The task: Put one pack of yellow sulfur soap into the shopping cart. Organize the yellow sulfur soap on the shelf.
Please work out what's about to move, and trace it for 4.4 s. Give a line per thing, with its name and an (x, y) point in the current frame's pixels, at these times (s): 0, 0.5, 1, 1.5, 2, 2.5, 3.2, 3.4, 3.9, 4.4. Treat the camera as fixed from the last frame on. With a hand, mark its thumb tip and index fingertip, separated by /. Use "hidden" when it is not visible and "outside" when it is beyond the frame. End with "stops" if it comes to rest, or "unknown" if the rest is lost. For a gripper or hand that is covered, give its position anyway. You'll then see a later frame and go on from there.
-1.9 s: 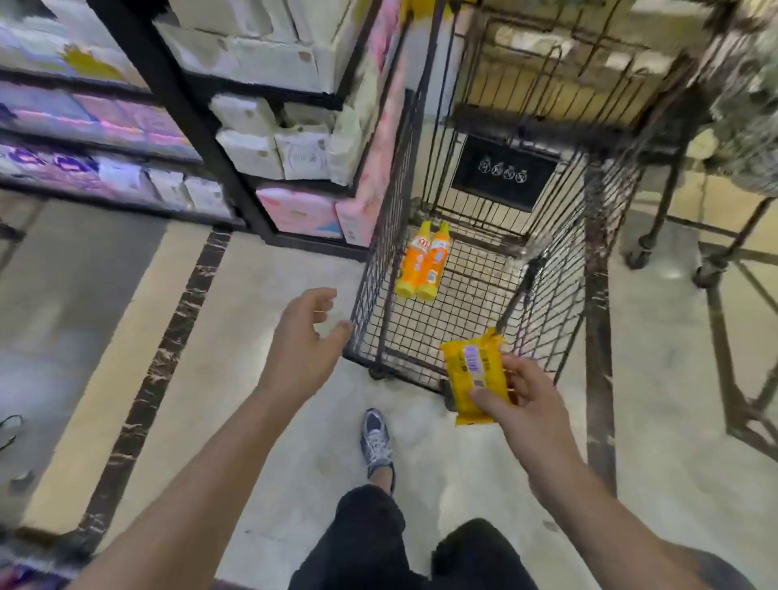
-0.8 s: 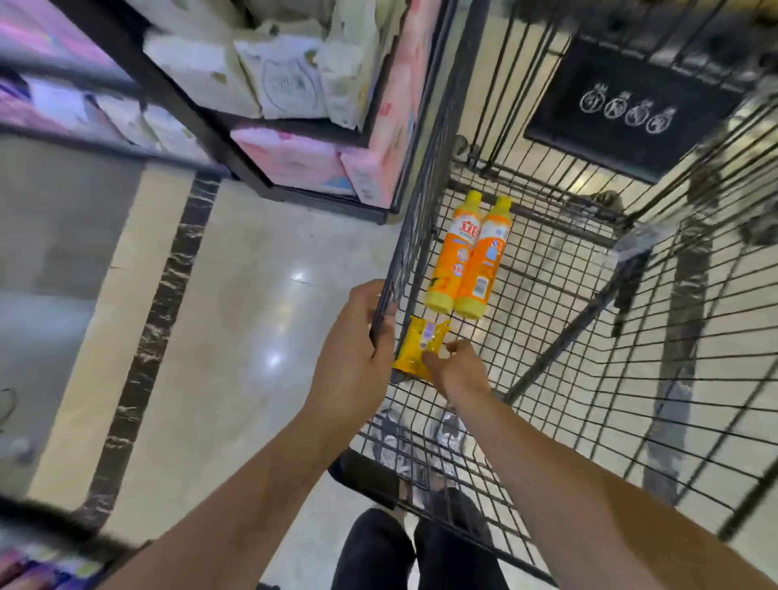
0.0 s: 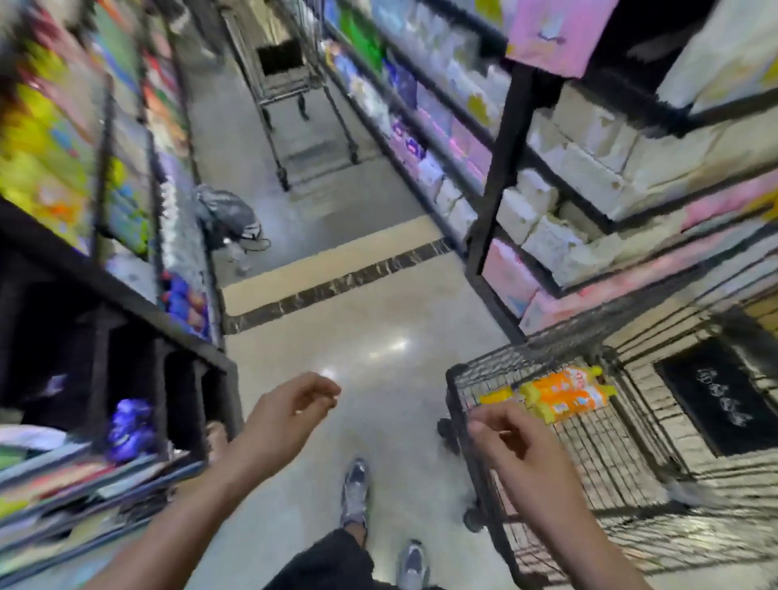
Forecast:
left hand: (324, 402)/(338, 395) outside unknown
right hand: (469, 427)/(469, 421) outside outside outside outside outside outside outside outside outside

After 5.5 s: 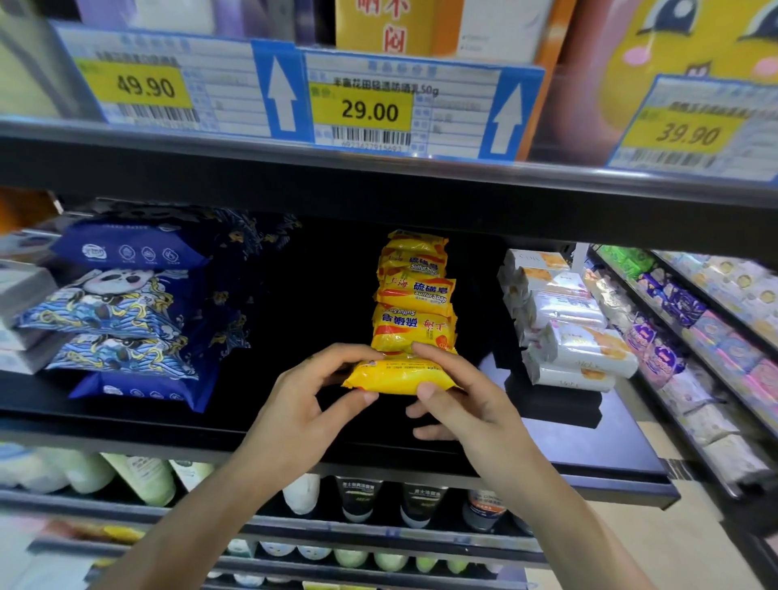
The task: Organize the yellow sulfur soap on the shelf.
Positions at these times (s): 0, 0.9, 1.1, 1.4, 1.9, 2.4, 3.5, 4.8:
yellow sulfur soap pack: (399, 376) (397, 384) (399, 384) (399, 380) (379, 406) (319, 328) (313, 311) (313, 311)
yellow sulfur soap pack: (413, 330) (413, 330) (413, 330) (413, 330) (413, 330) (413, 330) (404, 370) (401, 389)
left hand: (374, 391)/(382, 353) (369, 380)/(381, 368) (369, 373)/(382, 364) (387, 392)/(369, 328) (384, 425)/(391, 363) (314, 331)/(323, 300) (375, 405)/(394, 342) (378, 398)/(387, 363)
right hand: (424, 391)/(417, 346) (412, 426)/(406, 373) (413, 426)/(408, 376) (415, 420)/(414, 370) (401, 437)/(400, 378) (414, 371)/(414, 322) (431, 381)/(425, 356) (415, 413)/(414, 369)

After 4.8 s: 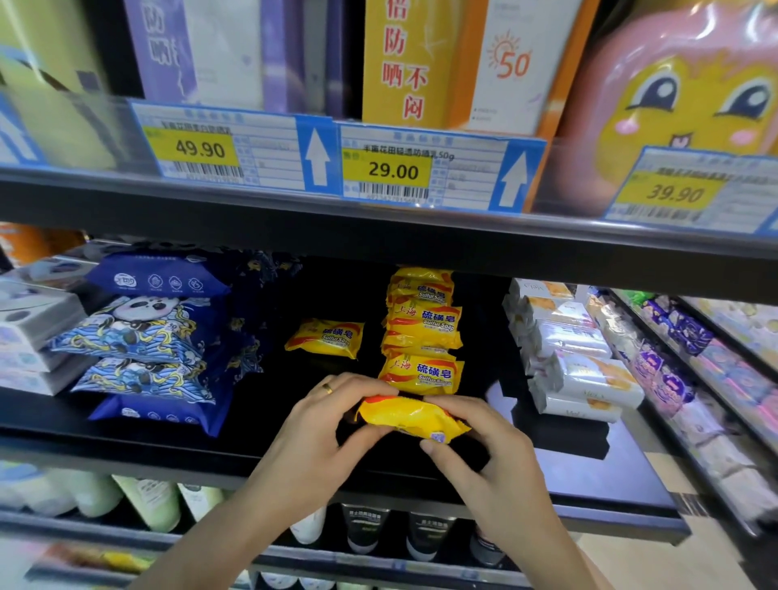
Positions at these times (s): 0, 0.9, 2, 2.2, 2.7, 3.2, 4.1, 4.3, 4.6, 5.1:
yellow sulfur soap pack: (411, 417) (419, 418) (418, 414) (408, 405) (398, 412) (396, 420) (345, 391) (326, 372) (326, 364) (307, 362)
left hand: (387, 426)/(397, 391) (391, 445)/(397, 367) (389, 430)/(400, 397) (387, 424)/(391, 391) (382, 404)/(391, 389) (375, 398)/(373, 358) (343, 402)/(352, 353) (307, 377)/(329, 334) (298, 372)/(319, 335) (359, 435)/(365, 412)
right hand: (424, 441)/(424, 397) (439, 419)/(432, 394) (482, 384)/(468, 374) (468, 408)/(483, 370) (424, 448)/(423, 392) (420, 446)/(415, 404) (416, 452)/(421, 399) (417, 452)/(417, 403) (418, 445)/(417, 401) (429, 407)/(427, 370)

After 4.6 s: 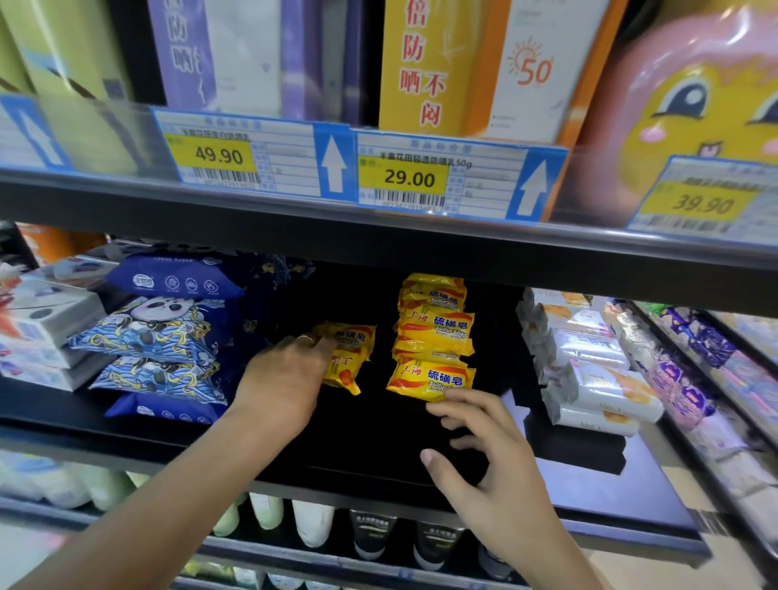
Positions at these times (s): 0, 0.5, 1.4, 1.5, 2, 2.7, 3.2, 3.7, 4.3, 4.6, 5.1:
yellow sulfur soap pack: (337, 367) (317, 368) stops
yellow sulfur soap pack: (430, 377) (426, 379) (417, 416) (420, 416) (412, 423) (413, 418) (407, 413) (417, 409) (415, 413) stops
left hand: (308, 375)/(331, 338) (368, 441)/(374, 417) (378, 448)/(399, 383) (381, 450)/(399, 390) (373, 465)/(399, 408) (385, 428)/(398, 390) (382, 420)/(386, 401) (394, 430)/(376, 352) (386, 445)/(404, 385) (382, 442)/(419, 388) (391, 436)/(415, 391)
right hand: (428, 454)/(428, 408) (439, 414)/(438, 377) (443, 439)/(429, 409) (444, 441)/(435, 409) (439, 452)/(431, 422) (426, 449)/(434, 386) (432, 440)/(443, 383) (443, 431)/(437, 393) (449, 425)/(443, 386) (449, 423)/(438, 387) (457, 406)/(435, 390)

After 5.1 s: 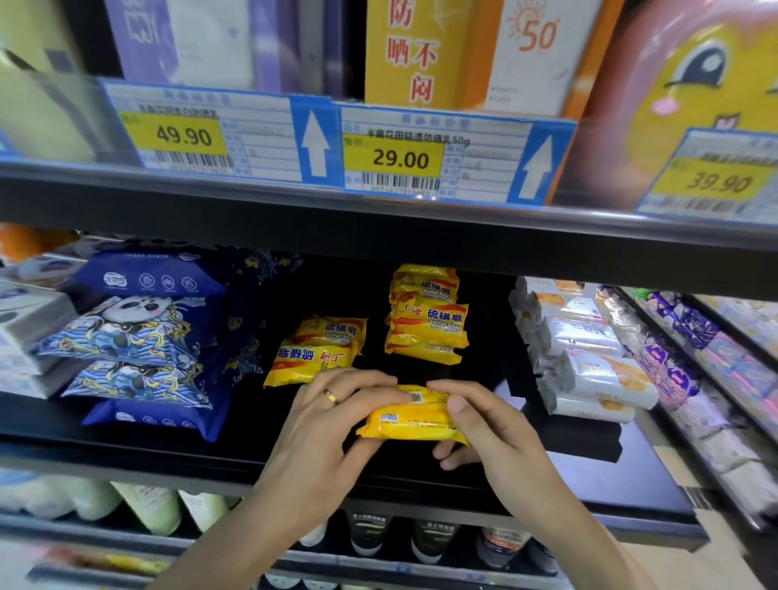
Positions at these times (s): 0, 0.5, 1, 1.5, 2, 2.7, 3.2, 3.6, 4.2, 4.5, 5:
yellow sulfur soap pack: (412, 415) (407, 400) (403, 416) (391, 404) (333, 337) (312, 341) stops
yellow sulfur soap pack: (428, 315) (428, 315) (428, 315) (428, 315) (428, 315) (428, 315) (431, 322) (428, 389) (409, 406) (423, 404) (422, 405)
left hand: (386, 434)/(410, 386) (390, 420)/(397, 389) (391, 416)/(379, 425) (380, 391)/(388, 395) (320, 430)/(326, 416) (316, 428)/(323, 417) (329, 421)/(338, 408) (391, 432)/(376, 347) (388, 432)/(394, 376) (386, 437)/(394, 364) (370, 437)/(401, 389)
right hand: (453, 400)/(430, 384) (451, 423)/(455, 366) (420, 453)/(429, 386) (392, 432)/(384, 392) (335, 349)/(327, 323) (403, 337)/(403, 304) (448, 346)/(441, 310) (445, 412)/(438, 371) (428, 415)/(441, 359) (445, 408)/(448, 371) (449, 405)/(449, 365)

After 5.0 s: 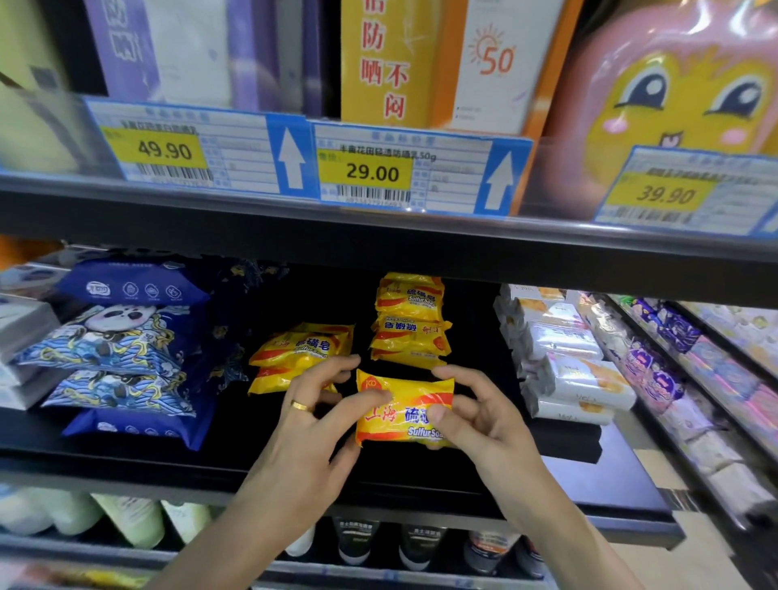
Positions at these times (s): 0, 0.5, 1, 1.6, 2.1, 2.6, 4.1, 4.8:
yellow sulfur soap pack: (405, 410) (400, 416) (385, 402) (379, 407) (392, 418) (405, 409) (388, 400) (384, 412)
left hand: (355, 443)/(385, 395) (370, 442)/(388, 394) (365, 416)/(372, 373) (362, 406)/(366, 403) (373, 418)/(369, 366) (377, 447)/(374, 361) (365, 417)/(373, 380) (364, 399)/(375, 392)
right hand: (432, 409)/(432, 370) (425, 408)/(424, 374) (433, 401)/(421, 372) (407, 430)/(416, 374) (413, 420)/(415, 390) (434, 406)/(427, 392) (420, 426)/(440, 353) (398, 453)/(395, 406)

